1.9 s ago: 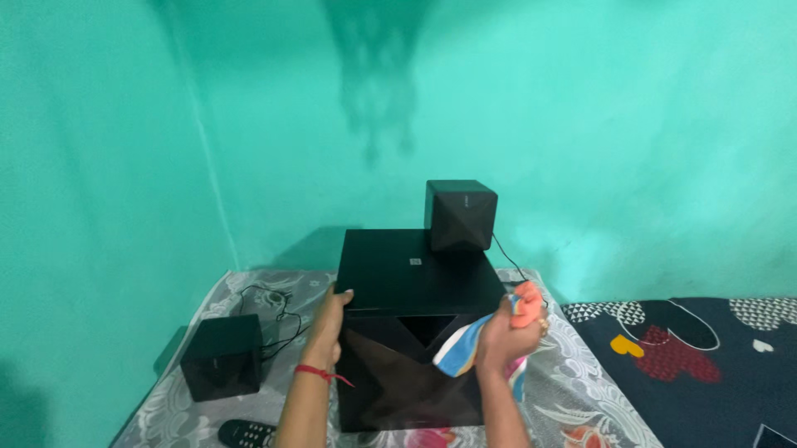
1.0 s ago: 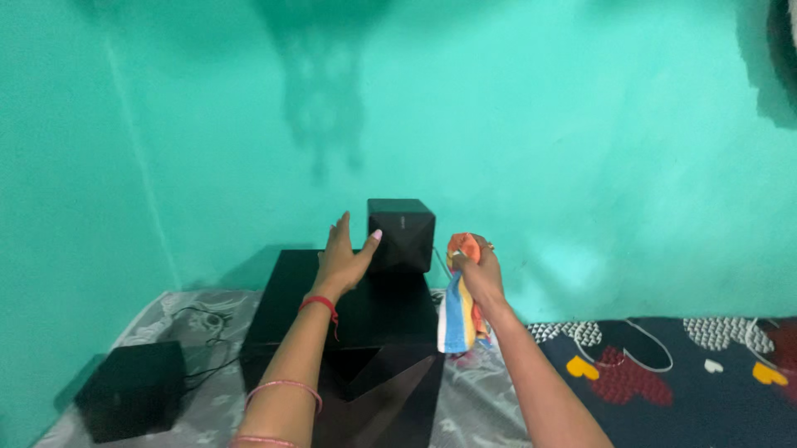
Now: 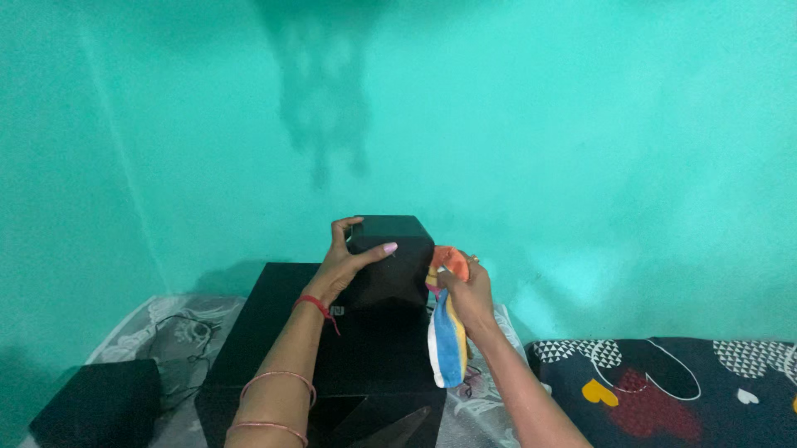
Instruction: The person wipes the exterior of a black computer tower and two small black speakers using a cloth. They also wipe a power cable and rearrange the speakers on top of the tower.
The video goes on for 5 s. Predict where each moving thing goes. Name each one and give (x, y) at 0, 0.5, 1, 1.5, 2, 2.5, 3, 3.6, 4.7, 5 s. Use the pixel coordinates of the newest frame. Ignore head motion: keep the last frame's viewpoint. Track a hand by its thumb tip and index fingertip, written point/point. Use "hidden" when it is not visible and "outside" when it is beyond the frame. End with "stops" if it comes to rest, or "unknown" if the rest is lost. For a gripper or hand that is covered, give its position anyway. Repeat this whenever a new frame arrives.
multicolored striped cloth: (446, 315) (453, 328) (435, 331) (420, 333) (417, 343) (420, 345) (397, 342) (454, 344) (426, 332) (427, 346)
small black cube speaker: (390, 264) (395, 287) (394, 283) (396, 281) (396, 280) (397, 280) (394, 277) (397, 277) (387, 274) (386, 274)
left hand: (393, 249)/(360, 219) (393, 256)/(357, 237) (387, 260)/(367, 237) (394, 262)/(375, 244) (385, 254)/(381, 242) (385, 256)/(382, 242) (387, 257)/(383, 244) (400, 268)/(356, 228) (378, 252)/(357, 225) (374, 248)/(358, 225)
right hand: (442, 275)/(437, 257) (460, 269)/(455, 257) (445, 277)/(450, 260) (437, 287)/(429, 262) (428, 297)/(421, 277) (431, 290)/(425, 271) (410, 287)/(404, 263) (456, 291)/(458, 279) (424, 290)/(412, 272) (426, 315)/(411, 295)

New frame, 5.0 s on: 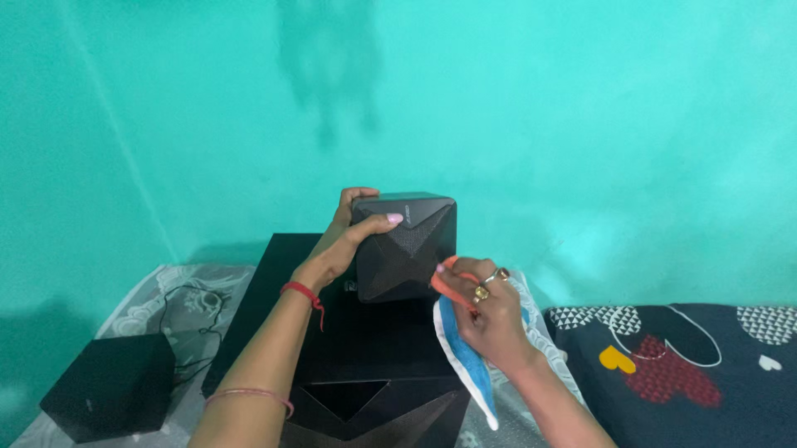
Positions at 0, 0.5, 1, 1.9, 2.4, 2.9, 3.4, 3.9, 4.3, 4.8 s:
multicolored striped cloth: (457, 326) (447, 368) (427, 370) (430, 364) (408, 355) (415, 373) (426, 366) (435, 378) (444, 310) (421, 319)
small black cube speaker: (406, 246) (419, 244) (418, 249) (419, 256) (421, 254) (426, 262) (426, 261) (427, 257) stops
left hand: (395, 217)/(374, 192) (404, 214)/(364, 201) (407, 216)/(376, 203) (435, 262)/(385, 206) (419, 237)/(387, 213) (422, 237)/(390, 213) (421, 237)/(387, 213) (417, 231)/(386, 208) stops
right hand: (454, 292)/(439, 270) (452, 304)/(450, 285) (434, 308)/(430, 288) (451, 310)/(445, 279) (419, 296)/(404, 268) (437, 325)/(425, 296) (422, 313)/(414, 298) (429, 344)/(403, 328) (465, 252)/(465, 227) (436, 264)/(432, 237)

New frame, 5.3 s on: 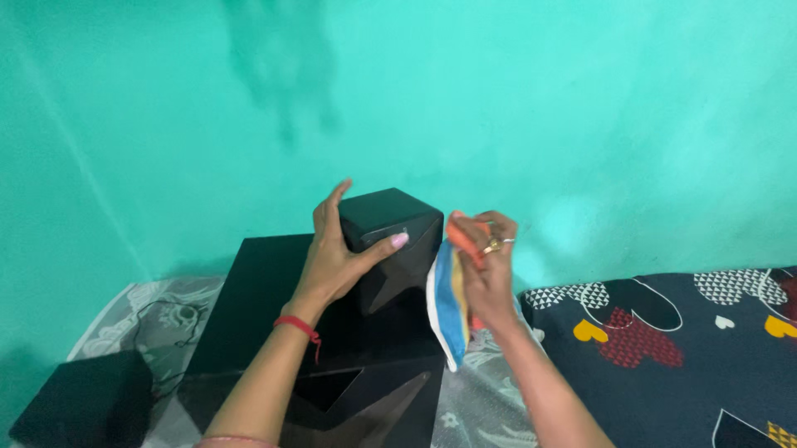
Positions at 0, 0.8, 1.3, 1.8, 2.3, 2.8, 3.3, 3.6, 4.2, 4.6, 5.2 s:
multicolored striped cloth: (452, 286) (446, 314) (436, 315) (435, 268) (416, 286) (410, 274) (439, 297) (426, 265) (428, 283) (415, 284) (383, 299)
left hand: (399, 246)/(349, 191) (371, 208)/(352, 195) (375, 199)/(348, 193) (377, 212)/(356, 198) (371, 219)/(358, 199) (367, 228)/(359, 204) (360, 220)/(360, 203) (358, 222)/(350, 190) (350, 222)/(342, 194) (351, 223)/(347, 199) (359, 227)/(362, 213)
right hand: (463, 249)/(456, 220) (450, 288)/(428, 268) (413, 293)/(393, 271) (443, 227)/(432, 193) (409, 289)/(372, 281) (389, 280)/(368, 258) (404, 322)/(375, 316) (386, 278)/(370, 248) (432, 226)/(415, 215) (414, 225)/(402, 216) (360, 262)/(348, 244)

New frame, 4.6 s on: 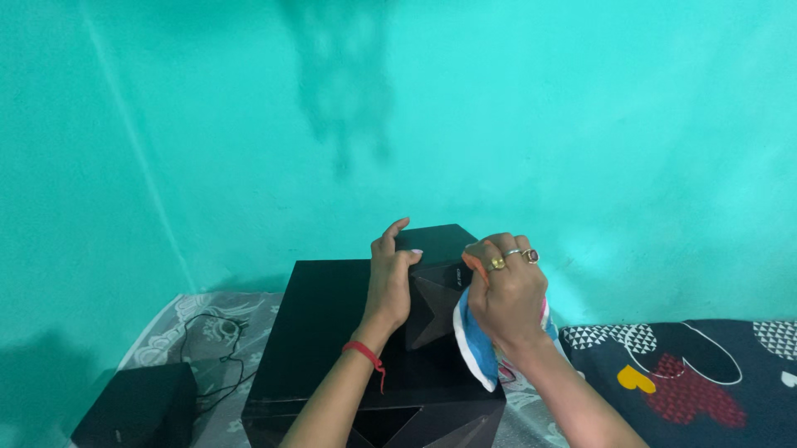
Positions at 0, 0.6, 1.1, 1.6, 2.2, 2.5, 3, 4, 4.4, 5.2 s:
multicolored striped cloth: (481, 319) (450, 332) (497, 331) (509, 387) (500, 341) (498, 338) (548, 373) (495, 297) (520, 297) (477, 281)
left hand: (411, 252)/(406, 227) (418, 256)/(420, 241) (411, 250)/(412, 232) (414, 255)/(417, 242) (438, 268)/(446, 255) (434, 269)/(444, 258) (433, 253)/(423, 234) (410, 258)/(389, 236) (406, 253)/(408, 248) (406, 254)/(386, 236)
right hand: (480, 259)/(469, 250) (428, 294)/(418, 275) (504, 293)/(500, 249) (501, 342)/(499, 329) (461, 322)/(437, 300) (453, 334)/(429, 324) (528, 327)/(513, 311) (469, 245)/(458, 249) (488, 278)/(457, 266) (420, 241)/(405, 230)

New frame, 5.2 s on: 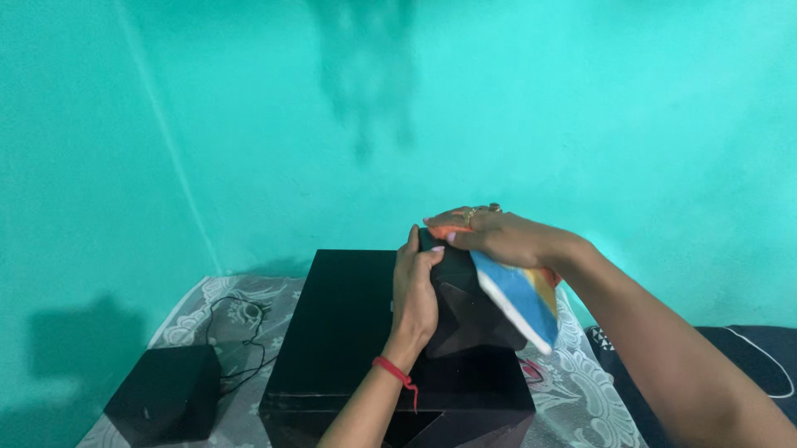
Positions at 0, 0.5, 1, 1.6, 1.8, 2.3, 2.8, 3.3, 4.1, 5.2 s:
multicolored striped cloth: (511, 284) (539, 318) (515, 287) (545, 329) (545, 289) (551, 347) (548, 311) (526, 354) (433, 256) (384, 313)
small black cube speaker: (468, 295) (467, 286) (470, 294) (469, 283) (466, 286) (462, 291) (484, 295) (485, 287) (491, 325) (471, 300)
left hand: (434, 251)/(411, 230) (432, 258)/(439, 253) (438, 261)/(437, 245) (453, 226)/(410, 188) (510, 222)/(476, 212) (503, 224)/(483, 220) (509, 234)/(484, 232) (500, 226)/(476, 225) (422, 182)/(404, 142) (404, 250)/(406, 228)
right hand: (450, 238)/(433, 224) (478, 271)/(458, 245) (459, 236)/(446, 223) (552, 273)/(533, 268) (556, 238)/(530, 217) (566, 318)/(541, 269) (560, 247)/(529, 215) (544, 272)/(515, 248) (471, 131)/(403, 138) (449, 241)/(440, 227)

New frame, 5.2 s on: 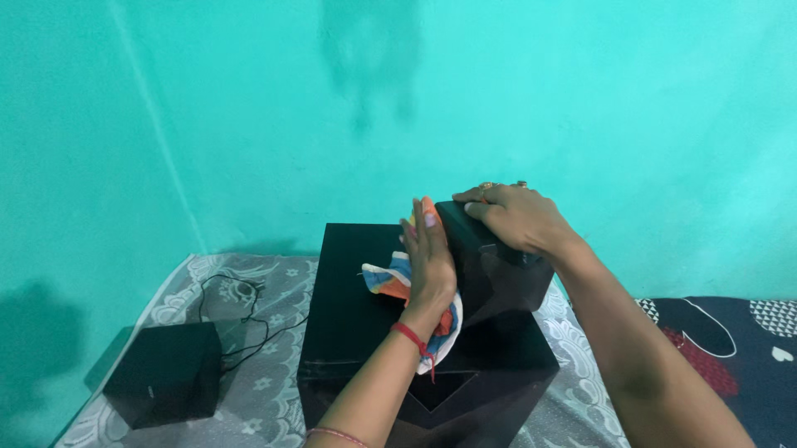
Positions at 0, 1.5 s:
multicolored striped cloth: (408, 276) (493, 206)
small black cube speaker: (494, 261) (514, 285)
left hand: (433, 215)/(425, 197) (469, 114)/(473, 101)
right hand: (474, 207)/(461, 196) (483, 206)/(483, 108)

